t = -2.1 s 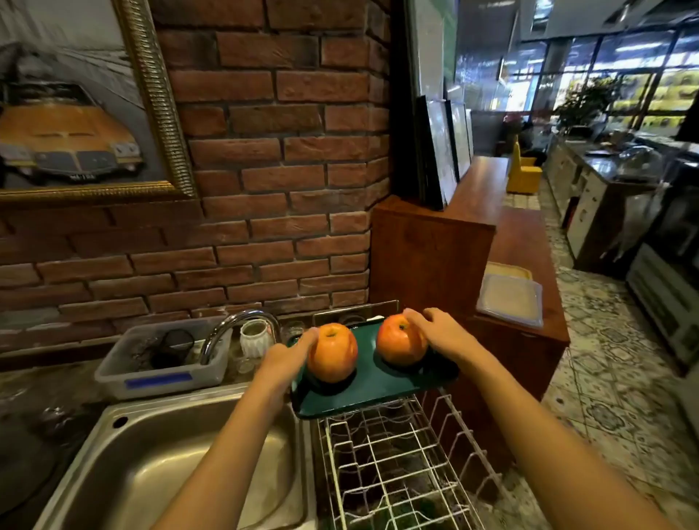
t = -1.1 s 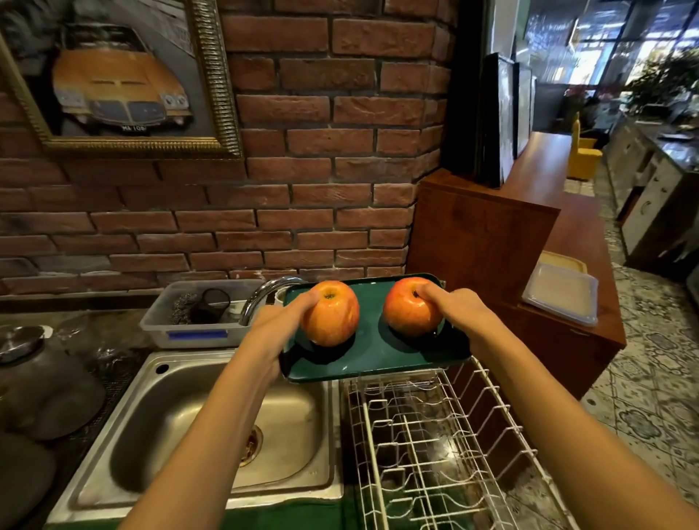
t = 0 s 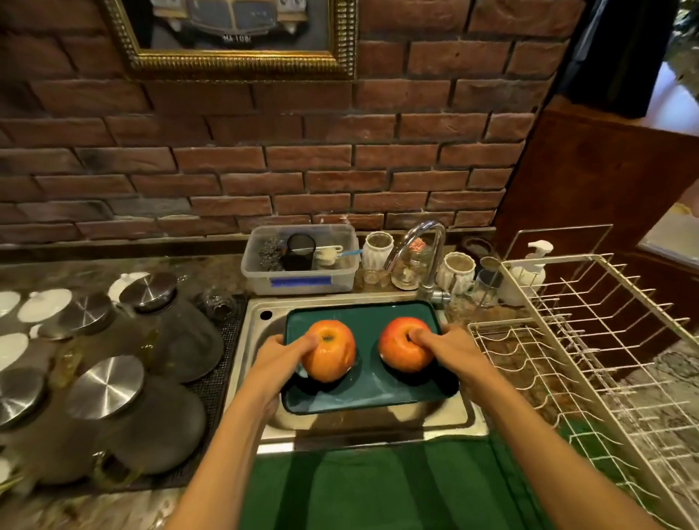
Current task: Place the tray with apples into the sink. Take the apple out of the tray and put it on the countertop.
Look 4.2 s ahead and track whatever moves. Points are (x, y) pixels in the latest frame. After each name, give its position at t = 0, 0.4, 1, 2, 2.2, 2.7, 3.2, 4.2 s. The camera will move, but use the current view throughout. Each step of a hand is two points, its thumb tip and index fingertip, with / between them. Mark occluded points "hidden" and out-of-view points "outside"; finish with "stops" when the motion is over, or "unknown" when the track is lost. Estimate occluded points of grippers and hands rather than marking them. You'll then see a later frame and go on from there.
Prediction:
dark green rectangular tray: (368, 358) (350, 360) (354, 373) (353, 378) stops
orange-red apple: (329, 350) (318, 361) (327, 381) (327, 382) (327, 382) (332, 374) (329, 372) (234, 454)
red apple: (405, 344) (380, 354) (379, 370) stops
left hand: (318, 332)/(303, 338) (314, 350)/(291, 345) (320, 376)/(306, 367) (322, 374)/(314, 366) (322, 373)/(309, 367) (349, 383)/(324, 352) (341, 385)/(327, 355) (253, 475)/(215, 426)
right hand: (410, 331)/(427, 332) (383, 348)/(403, 334) (381, 370)/(395, 356) (376, 373)/(391, 363) (375, 370)/(388, 362) (438, 432)/(448, 404) (438, 435)/(449, 412) (435, 426)/(446, 405)

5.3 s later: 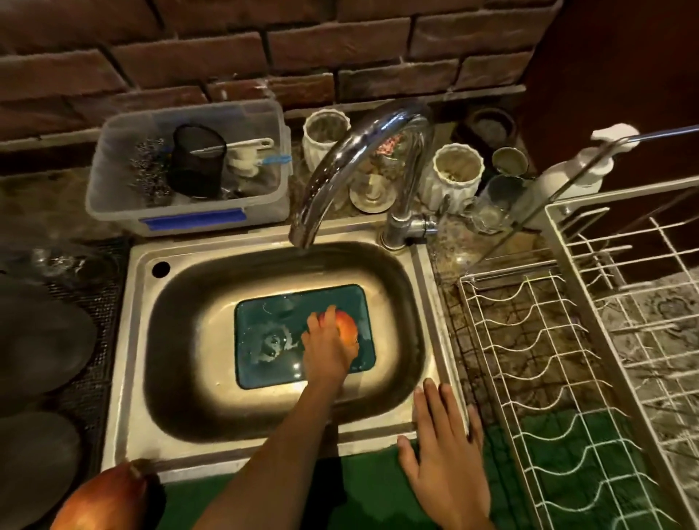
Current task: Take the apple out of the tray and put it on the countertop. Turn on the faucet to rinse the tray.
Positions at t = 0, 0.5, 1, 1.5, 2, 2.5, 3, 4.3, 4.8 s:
dark green rectangular tray: (304, 335) (304, 335) (304, 335) (304, 335) (304, 335) (304, 335) (304, 335) (308, 336) (317, 346)
red apple: (340, 330) (275, 398) outside outside outside outside outside outside hidden
left hand: (357, 344)/(332, 307) (290, 429)/(252, 375) outside outside (262, 441)/(237, 401) (277, 417)/(260, 380) (276, 413)/(259, 374) (250, 366)/(229, 347) (253, 351)/(248, 352)
right hand: (402, 432)/(418, 394) (402, 431)/(417, 395) (401, 427)/(424, 394) (406, 426)/(422, 396) (401, 428)/(416, 384) (406, 412)/(412, 391) (447, 179)/(440, 193) (379, 298)/(370, 301) (366, 310)/(359, 322)

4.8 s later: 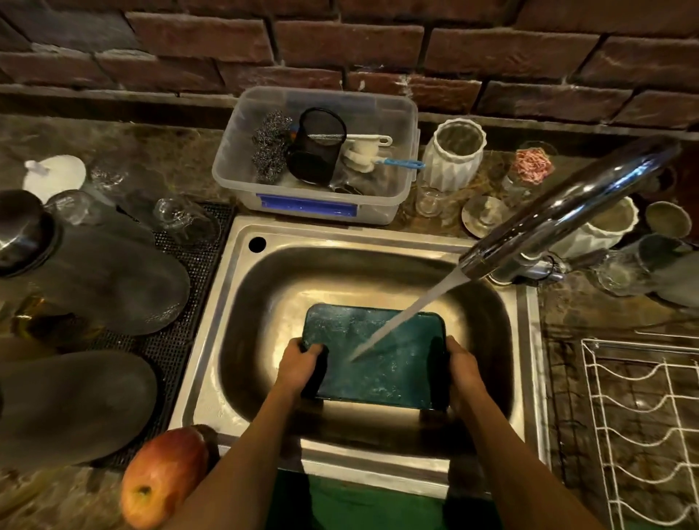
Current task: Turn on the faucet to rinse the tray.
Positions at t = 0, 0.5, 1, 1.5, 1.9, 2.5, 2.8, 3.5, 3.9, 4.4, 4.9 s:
dark green rectangular tray: (376, 356) (363, 341) (377, 339) (372, 330) (371, 328) (399, 334) (385, 342) (363, 335) (389, 336) (368, 336) (364, 332)
left hand: (319, 346)/(312, 345) (304, 320)/(293, 317) (314, 334)/(313, 337) (314, 317)/(306, 306) (305, 319)/(298, 307) (331, 337)/(335, 340) (321, 330)/(315, 328) (292, 328)/(280, 316) (320, 340)/(323, 342) (309, 314)/(297, 300) (288, 324)/(276, 311)
right hand: (444, 337)/(431, 347) (436, 332)/(416, 344) (456, 309)/(436, 317) (451, 322)/(437, 327) (466, 318)/(440, 318) (484, 305)/(465, 313) (465, 327)/(447, 333) (461, 319)/(433, 318) (469, 296)/(446, 298) (450, 331)/(435, 336) (464, 322)/(443, 318)

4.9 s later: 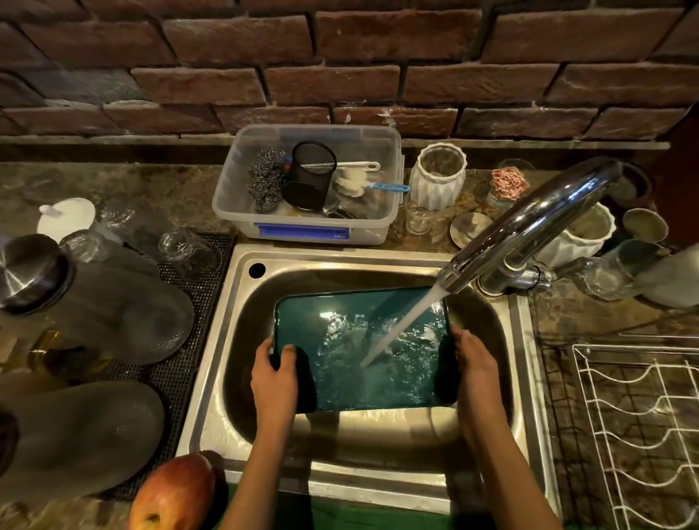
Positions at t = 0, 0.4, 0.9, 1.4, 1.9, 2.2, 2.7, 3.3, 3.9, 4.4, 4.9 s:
dark green rectangular tray: (364, 350) (385, 355) (362, 355) (364, 352) (373, 361) (369, 356) (371, 369) (375, 368) (373, 365) (373, 367) (371, 372)
left hand: (289, 346)/(277, 334) (318, 363)/(318, 366) (303, 336)/(279, 315) (295, 353)/(283, 342) (312, 354)/(297, 346) (318, 345)/(295, 320) (313, 368)/(302, 358) (322, 366)/(313, 347) (322, 365)/(312, 345) (304, 381)/(293, 352) (342, 463)/(328, 419)
right hand: (458, 334)/(438, 331) (460, 311)/(436, 325) (441, 348)/(431, 355) (449, 332)/(445, 319) (448, 329)/(440, 334) (444, 354)/(439, 358) (443, 352)/(439, 345) (436, 365)/(429, 361) (431, 362)/(428, 356) (442, 375)/(435, 372) (501, 324)/(496, 315)

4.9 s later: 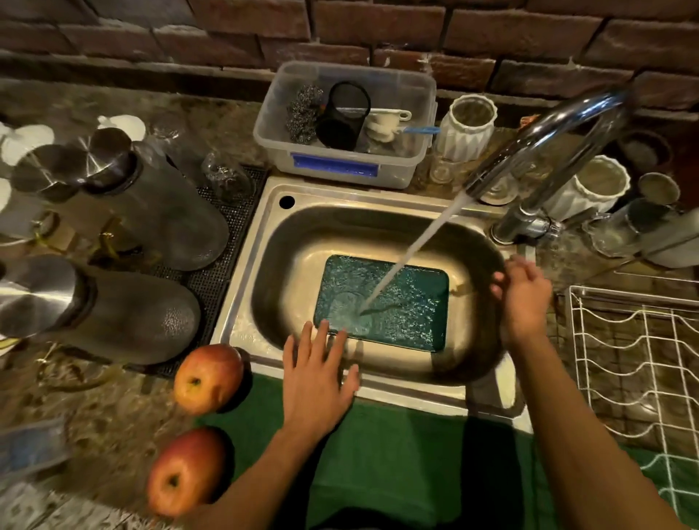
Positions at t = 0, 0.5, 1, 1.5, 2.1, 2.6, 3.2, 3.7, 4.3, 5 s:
dark green rectangular tray: (382, 303) (382, 303) (382, 303) (382, 303) (384, 301) (385, 296) (393, 263) (396, 257) (399, 261) (376, 379)
left hand: (352, 368)/(341, 334) (353, 368)/(342, 331) (352, 368)/(342, 331) (350, 351)/(337, 318) (320, 296)/(327, 297) (319, 299)/(329, 296) (313, 263)/(319, 248) (303, 264)/(309, 243) (288, 267)/(296, 250) (274, 352)/(279, 341)
right hand: (508, 265)/(504, 256) (590, 207)/(554, 205) (590, 206)/(557, 203) (529, 239)/(518, 239) (444, 306)/(439, 306) (442, 308)/(440, 297) (470, 269)/(466, 256) (486, 270)/(488, 249) (511, 275)/(512, 253) (486, 379)/(482, 365)

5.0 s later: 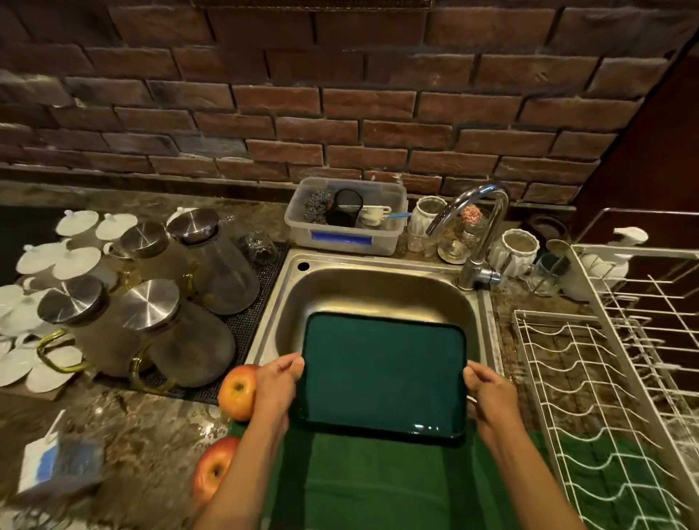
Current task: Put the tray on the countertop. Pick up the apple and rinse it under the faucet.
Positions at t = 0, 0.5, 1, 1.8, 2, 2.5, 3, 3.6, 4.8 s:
dark green rectangular tray: (382, 376) (373, 461) (371, 473) (370, 473) (378, 478) stops
red apple: (216, 470) (216, 470) (216, 470) (216, 470) (216, 470) (216, 470) (229, 464) (217, 456) (404, 281)
left hand: (302, 361)/(306, 353) (284, 444)/(294, 457) (281, 452)/(288, 462) (280, 454)/(288, 465) (280, 455)/(290, 464) (284, 459)/(289, 466) (255, 471)/(200, 448) (252, 464)/(190, 435) (424, 297)/(397, 258)
right hand: (464, 373)/(459, 362) (459, 457)/(448, 455) (459, 472)/(449, 476) (472, 414)/(473, 406) (458, 394)/(468, 373) (457, 395)/(464, 381) (459, 398)/(463, 381) (457, 397)/(461, 384) (502, 264)/(512, 269)

